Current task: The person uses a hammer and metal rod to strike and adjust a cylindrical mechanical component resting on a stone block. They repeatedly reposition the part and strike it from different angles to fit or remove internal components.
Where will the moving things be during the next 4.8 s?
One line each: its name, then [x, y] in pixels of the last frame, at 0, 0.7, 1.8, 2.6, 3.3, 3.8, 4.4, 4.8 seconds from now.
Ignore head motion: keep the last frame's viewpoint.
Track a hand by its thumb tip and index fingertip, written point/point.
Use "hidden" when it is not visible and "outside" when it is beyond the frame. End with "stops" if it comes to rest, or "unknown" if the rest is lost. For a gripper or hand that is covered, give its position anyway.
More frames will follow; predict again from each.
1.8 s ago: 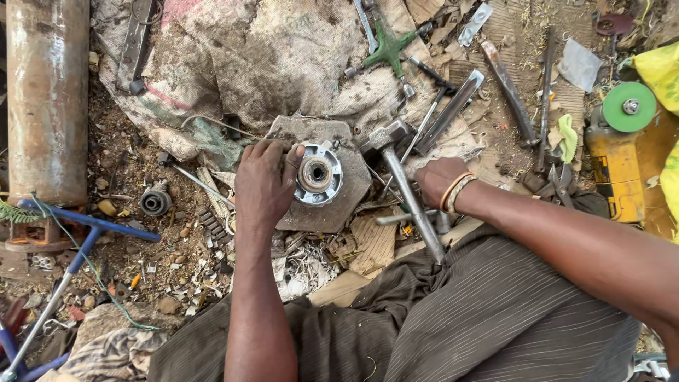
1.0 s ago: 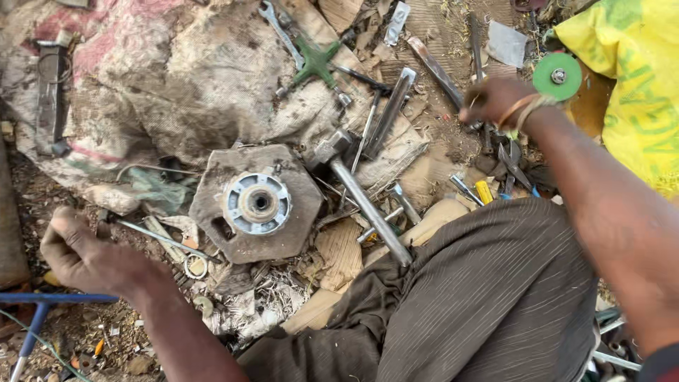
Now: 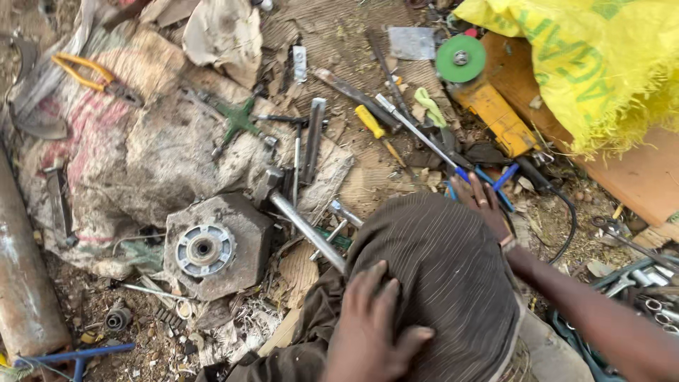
round slotted metal housing: [204, 249] [204, 249] [220, 239] [217, 245] [215, 248] [223, 241] [194, 259] [193, 270]
yellow-handled screwdriver: [378, 132] [357, 92] [291, 208] [297, 165] [362, 193] stops
thick steel punch: hidden hidden hidden hidden hidden hidden [302, 146] [216, 245]
left hand: [403, 318]/[378, 280] [213, 279]/[175, 267] [261, 251]/[185, 235] [254, 252]/[182, 239] [179, 260]/[165, 251] [264, 254]/[203, 227] [244, 257]/[184, 240] [229, 253]/[223, 239]
right hand: [453, 199]/[447, 175] [354, 114]/[353, 64] [303, 206]/[302, 195] [320, 175]/[317, 157] [357, 166]/[357, 156] [302, 176]/[292, 159] [319, 152]/[301, 140] [232, 261]/[224, 232]

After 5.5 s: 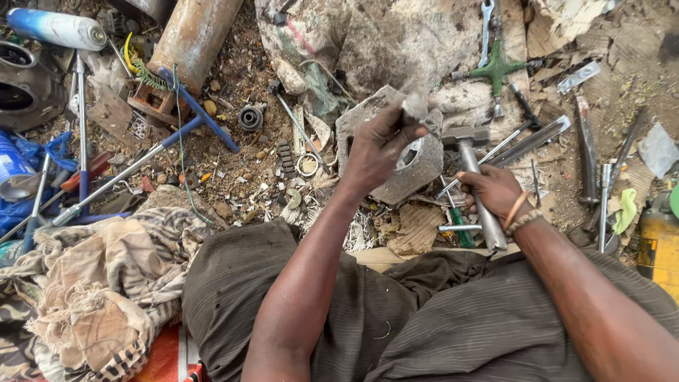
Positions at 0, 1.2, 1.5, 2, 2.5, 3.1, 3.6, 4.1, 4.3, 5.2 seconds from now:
steel hammer: [476, 183] [507, 162] [658, 214] [644, 198] [644, 112] [553, 136] [546, 140] [545, 159] [547, 158] [492, 169]
thick steel punch: [413, 111] [418, 116] [416, 115] [421, 116] [422, 116] [408, 116] [390, 109] [389, 112] [389, 111] [402, 118]
left hand: [421, 130]/[425, 107] [418, 132]/[419, 125] [416, 130]/[418, 130] [422, 135]/[417, 132] [418, 132]/[417, 132] [415, 134]/[413, 129] [404, 131]/[407, 110] [398, 133]/[401, 111] [398, 133]/[399, 114] [407, 134]/[405, 126]
right hand: [458, 174]/[461, 177] [506, 189]/[514, 179] [619, 177]/[627, 172] [568, 162]/[580, 163] [513, 181]/[527, 176] [503, 175]/[520, 175] [515, 175]/[536, 178] [512, 177]/[527, 177] [509, 178]/[525, 176] [477, 199]/[499, 194]

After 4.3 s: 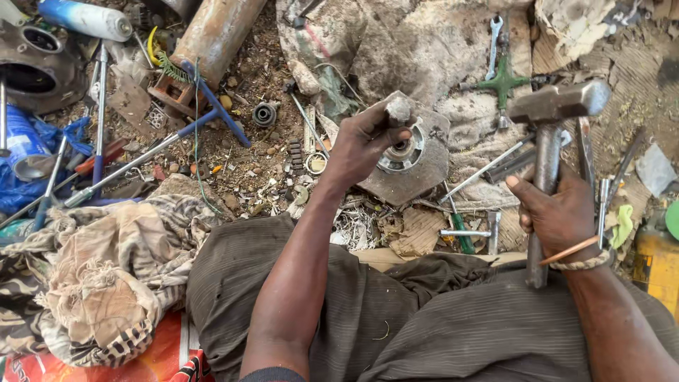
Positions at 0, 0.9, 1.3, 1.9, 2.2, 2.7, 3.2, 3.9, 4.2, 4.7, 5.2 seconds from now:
steel hammer: [547, 164] [470, 184] [449, 197] [554, 159] [459, 182] [477, 185] [488, 197] [646, 259] [550, 168] [522, 173] [575, 218]
thick steel punch: [398, 112] [406, 122] [408, 134] [406, 125] [410, 125] [414, 129] [411, 126] [418, 129] [408, 130] [373, 115] hidden
left hand: [405, 133]/[408, 116] [413, 135]/[412, 128] [417, 144]/[418, 129] [413, 142]/[415, 127] [415, 140]/[412, 128] [415, 150]/[413, 134] [416, 147]/[408, 127] [418, 148]/[414, 127] [418, 148]/[414, 135] [396, 130]/[388, 121] [339, 175]/[328, 167]
right hand: [510, 182]/[525, 182] [479, 197]/[500, 193] [470, 191]/[483, 189] [526, 191]/[544, 202] [470, 194]/[487, 198] [476, 198]/[492, 199] [482, 206]/[502, 207] [559, 184]/[579, 156] [515, 201]/[531, 184] [515, 190]/[531, 181] [575, 234]/[572, 228]

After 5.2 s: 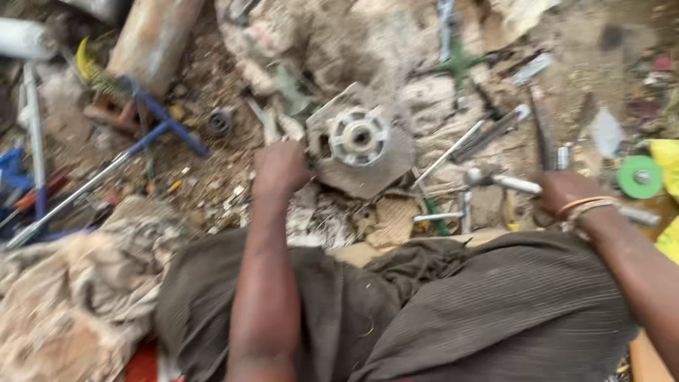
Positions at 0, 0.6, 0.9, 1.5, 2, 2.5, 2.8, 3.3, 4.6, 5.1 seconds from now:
steel hammer: [536, 189] [500, 198] [496, 194] [486, 196] stops
yellow-handled screwdriver: [509, 215] [509, 215] [509, 215] [509, 215] [469, 193] [428, 171] [425, 166] [429, 166] [434, 138] [476, 107]
left hand: [306, 174]/[294, 167] [296, 181]/[288, 171] [284, 197]/[279, 189] [281, 121]/[273, 110] [345, 149]/[328, 97] [377, 174]/[348, 99] [380, 179]/[348, 101] [379, 173]/[349, 105] [383, 174]/[354, 104] [384, 177]/[356, 106]
right hand: [539, 203]/[536, 197] [494, 234]/[514, 218] [490, 227]/[510, 213] [536, 248]/[534, 231] [523, 218]/[522, 206] [461, 201]/[452, 174] [454, 197]/[451, 170] [440, 179]/[446, 179] [468, 167]/[464, 149] [499, 105]/[502, 101]

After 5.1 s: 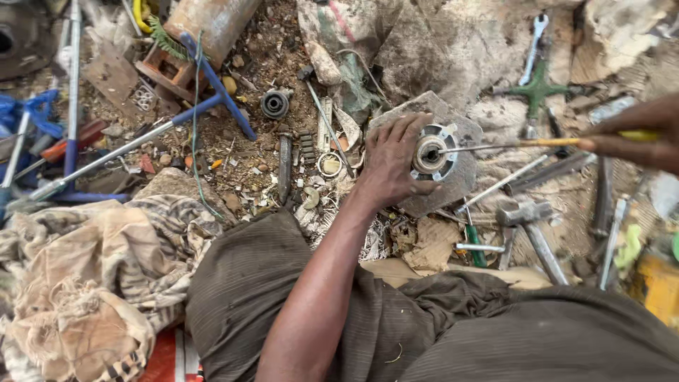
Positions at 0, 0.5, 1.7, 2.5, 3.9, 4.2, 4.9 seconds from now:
yellow-handled screwdriver: [552, 142] [527, 176] [600, 239] hidden [585, 242] stops
thin metal rod: [328, 124] [328, 124] [317, 106] [439, 103] [453, 166] [446, 163] [450, 151]
left hand: [439, 199]/[427, 117] [438, 197]/[427, 116] [326, 119]/[313, 130] [439, 127]/[437, 117] [427, 184]/[437, 121] [426, 183]/[432, 114] [431, 201]/[426, 113]
right hand: [584, 148]/[584, 143] [560, 188]/[559, 192] [585, 248]/[596, 245] [553, 222]/[557, 208] [463, 179]/[468, 167] [453, 170]/[456, 161] [452, 153]/[455, 137]

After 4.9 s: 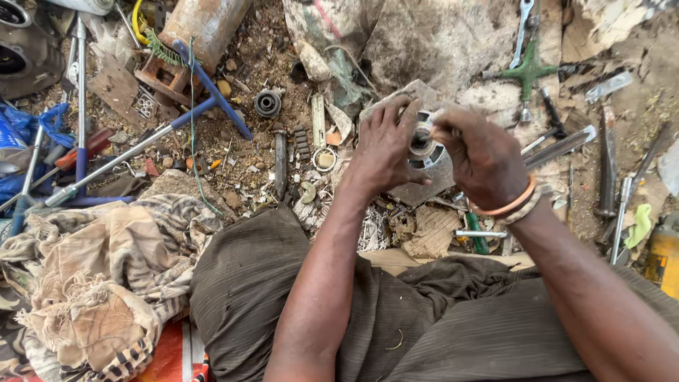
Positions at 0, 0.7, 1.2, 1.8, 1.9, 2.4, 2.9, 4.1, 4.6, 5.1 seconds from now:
round slotted metal housing: [423, 141] [421, 151] [420, 152] [420, 149] [425, 146] [434, 145] [459, 148] stops
steel hammer: [546, 199] [546, 199] [546, 199] [546, 199] hidden hidden hidden [534, 147] [547, 157] [571, 206]
thin metal rod: [433, 132] [427, 142] [427, 138] [437, 128] [440, 125] hidden hidden [443, 128] [448, 126] [379, 143]
left hand: [425, 187]/[414, 100] [407, 177]/[433, 108] [416, 190]/[436, 108] [412, 172]/[435, 114] [411, 178]/[438, 116] [445, 158]/[450, 111] [442, 119]/[442, 119] [455, 106]/[441, 121] [442, 114]/[439, 130] [408, 105]/[429, 126]
right hand: [435, 134]/[438, 118] [429, 140]/[430, 130] [429, 137]/[434, 129] [433, 126]/[441, 115] [445, 116]/[452, 111] [445, 113]/[454, 111] [486, 141]/[490, 109] [504, 164]/[522, 151] [520, 171]/[539, 169] [526, 202]/[527, 189]

